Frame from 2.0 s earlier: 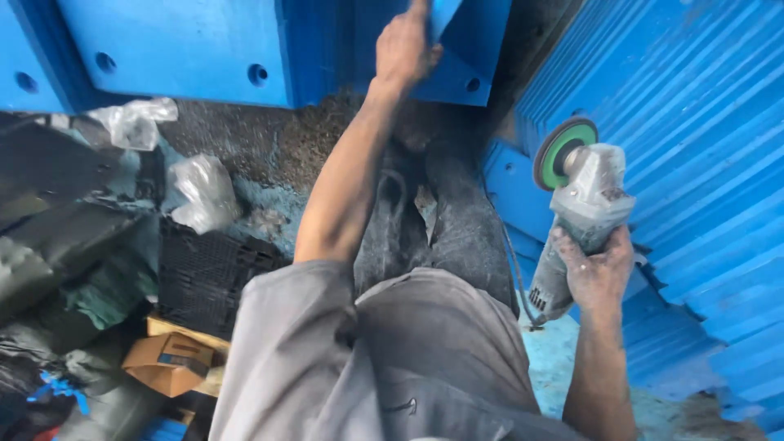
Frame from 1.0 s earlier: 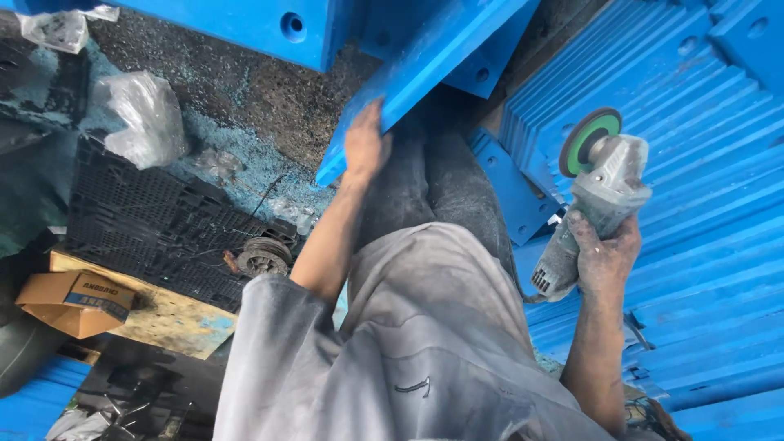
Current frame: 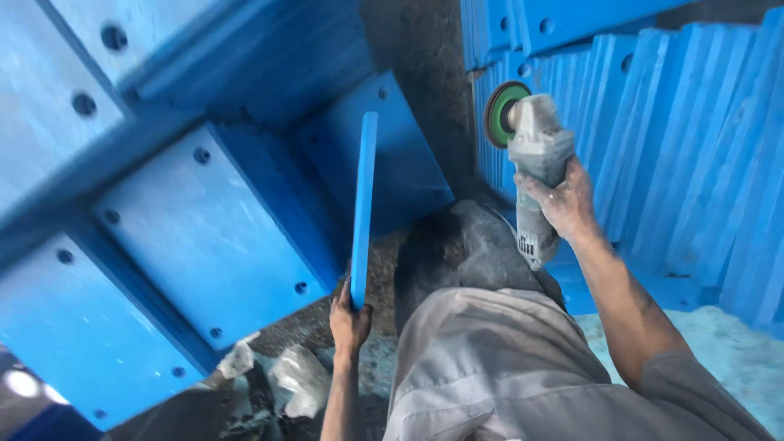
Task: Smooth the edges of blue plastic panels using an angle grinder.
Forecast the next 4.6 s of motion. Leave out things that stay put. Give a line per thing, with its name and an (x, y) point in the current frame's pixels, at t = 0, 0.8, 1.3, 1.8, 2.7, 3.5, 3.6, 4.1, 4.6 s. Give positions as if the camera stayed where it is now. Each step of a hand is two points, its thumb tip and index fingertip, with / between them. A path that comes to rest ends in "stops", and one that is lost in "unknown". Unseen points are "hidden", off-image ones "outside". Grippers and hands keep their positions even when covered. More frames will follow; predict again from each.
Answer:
angle grinder with green disc: (535, 165) (613, 181) (584, 183) (582, 166) (523, 177) (506, 178) (505, 178) (483, 190) (481, 204)
blue plastic panel with corner holes: (363, 208) outside outside outside hidden hidden hidden hidden hidden
blue plastic panel with corner holes: (390, 157) (390, 157) (390, 157) (390, 157) (390, 157) (348, 132) (351, 142) (353, 162) (376, 164)
left hand: (368, 308)/(346, 277) outside (703, 6)/outside unknown
right hand: (518, 182)/(537, 153) (586, 195)/(613, 176) (573, 196)/(588, 176) (567, 190)/(586, 166) (518, 182)/(514, 176) (495, 188)/(501, 176) (494, 195)/(501, 182) (471, 218)/(484, 187) (474, 236)/(490, 198)

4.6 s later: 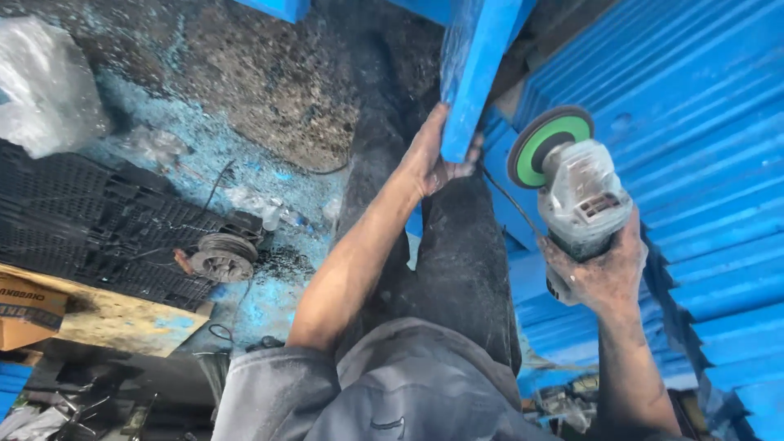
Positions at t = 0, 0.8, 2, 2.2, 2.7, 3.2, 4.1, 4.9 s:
angle grinder with green disc: (581, 202) (523, 200) (515, 176) (548, 88) (501, 95) outside outside (482, 168)
blue plastic panel with corner holes: (478, 61) (491, 71) (486, 9) (478, 4) outside outside outside outside
left hand: (442, 103)/(472, 123) (463, 96)/(487, 100) (453, 94)/(478, 92) (452, 108)/(471, 111) (432, 135)/(449, 136) (427, 133)/(448, 135) (418, 138)/(435, 141) (414, 138)/(431, 140)
right hand: (540, 245)/(600, 200) (519, 250)/(561, 189) (518, 217)/(557, 141) (531, 168)/(587, 85) (515, 166)/(551, 70) (531, 90)/outside (586, 5)/outside (506, 213)/(521, 136)

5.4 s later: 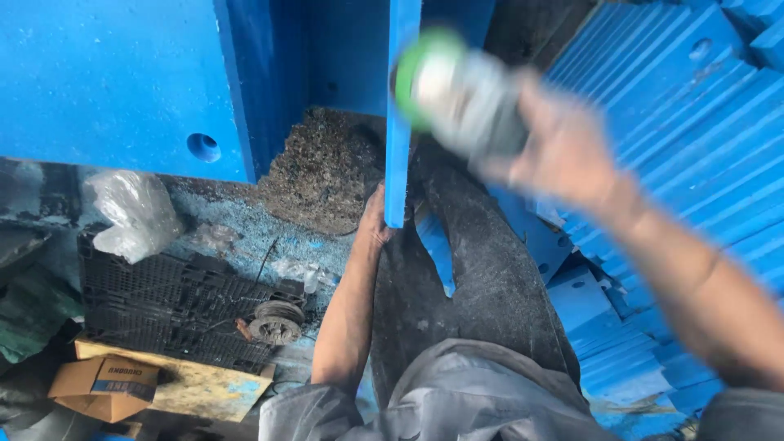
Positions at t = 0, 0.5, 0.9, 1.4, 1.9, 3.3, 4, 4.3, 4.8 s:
angle grinder with green disc: (463, 98) (581, 209) (606, 216) (613, 213) (620, 215) (621, 212) (610, 211) (606, 211) (620, 199)
blue plastic panel with corner holes: (401, 92) (389, 34) (375, 41) (469, 14) (437, 92) (381, 98) (357, 82) (345, 75) (405, 56)
left hand: (383, 180)/(399, 182) (404, 191)/(393, 176) (390, 166)/(376, 160) (469, 39)/outside (392, 162)/(374, 118) (406, 84)/(393, 27) (316, 188)/(264, 172) (339, 203)/(326, 197) (402, 127)/(364, 97)
right hand: (478, 163)/(501, 95) (553, 252)/(589, 205) (588, 244)/(619, 200) (589, 237)/(618, 209) (592, 236)/(619, 203) (597, 235)/(616, 206) (590, 239)/(612, 208) (587, 235)/(610, 203) (600, 227)/(621, 195)

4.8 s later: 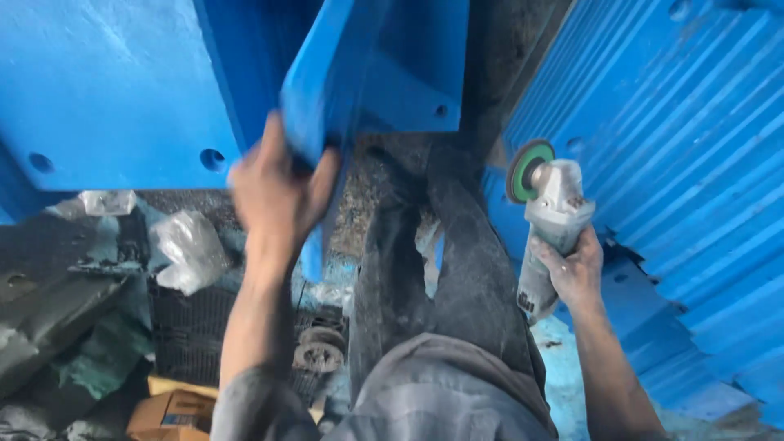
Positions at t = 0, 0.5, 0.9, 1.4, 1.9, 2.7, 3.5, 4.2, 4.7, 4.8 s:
angle grinder with green disc: (552, 223) (554, 234) (470, 247) (361, 261) (356, 264) (373, 243) (434, 56) (394, 68) (347, 210) (361, 149)
blue plastic panel with corner holes: (328, 104) (362, 120) (357, 172) (368, 181) (372, 182) (384, 147) (378, 117) (370, 112) (364, 109) (357, 106)
left hand: (331, 157)/(298, 135) (307, 223)/(290, 182) (337, 218)/(326, 194) (356, 229)/(340, 205) (357, 233)/(342, 208) (352, 223)/(342, 195) (348, 220)/(339, 197) (342, 221)/(334, 194) (341, 224)/(323, 193) (340, 223)/(325, 194)
right hand: (536, 248)/(555, 220) (529, 260)/(557, 225) (455, 286)/(484, 242) (373, 295)/(374, 252) (371, 297)/(372, 252) (384, 278)/(395, 228) (417, 125)/(458, 67) (401, 140)/(427, 74) (367, 249)/(373, 189) (374, 202)/(390, 145)

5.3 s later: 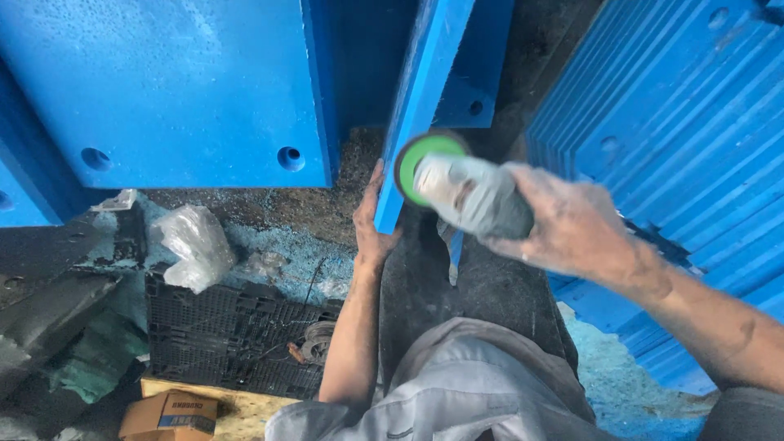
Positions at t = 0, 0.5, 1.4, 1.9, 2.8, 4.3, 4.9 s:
angle grinder with green disc: (466, 192) (440, 198) (550, 5) (424, 204) (482, 5) (674, 227) outside
blue plastic panel with corner holes: (423, 92) (410, 79) (422, 79) (421, 55) (396, 70) (682, 138) outside
left hand: (399, 207)/(383, 169) (391, 206)/(373, 168) (378, 200)/(372, 170) (381, 194)/(364, 166) (360, 191)/(347, 173) (430, 83)/(417, 46) (732, 60)/(770, 11)
right hand: (490, 239)/(502, 166) (466, 237)/(476, 166) (532, 75)/outside (457, 244)/(466, 170) (483, 91)/outside (674, 235)/(671, 208) outside

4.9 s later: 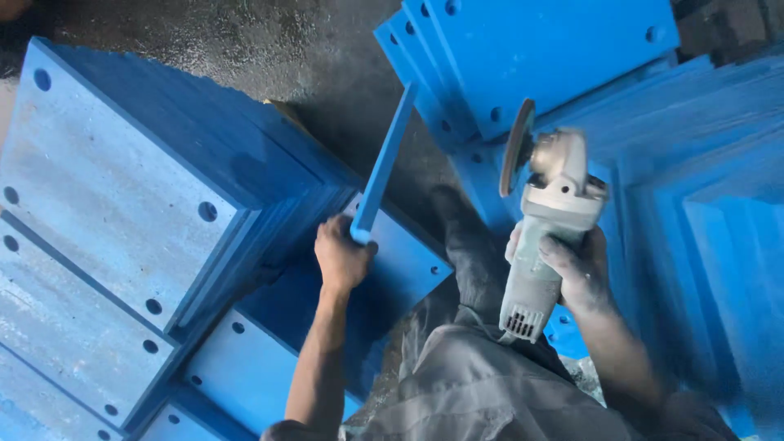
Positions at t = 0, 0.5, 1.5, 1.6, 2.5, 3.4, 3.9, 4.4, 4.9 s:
angle grinder with green disc: (551, 220) (676, 196) (511, 271) (507, 275) (511, 256) (491, 224) (509, 302) (509, 290) (485, 278)
blue plastic panel with corner holes: (385, 165) outside outside outside outside outside outside hidden hidden
left hand: (370, 243)/(354, 227) (480, 111)/(497, 90) (553, 429)/(514, 397) (551, 399)/(513, 372) (516, 387)/(487, 339) outside unknown
right hand: (541, 246)/(531, 216) (656, 235)/(637, 178) (509, 244)/(492, 219) (505, 250)/(487, 225) (503, 233)/(487, 210) (500, 224)/(477, 213) (510, 297)/(493, 290) (511, 282)/(492, 274) (484, 270)/(470, 268)

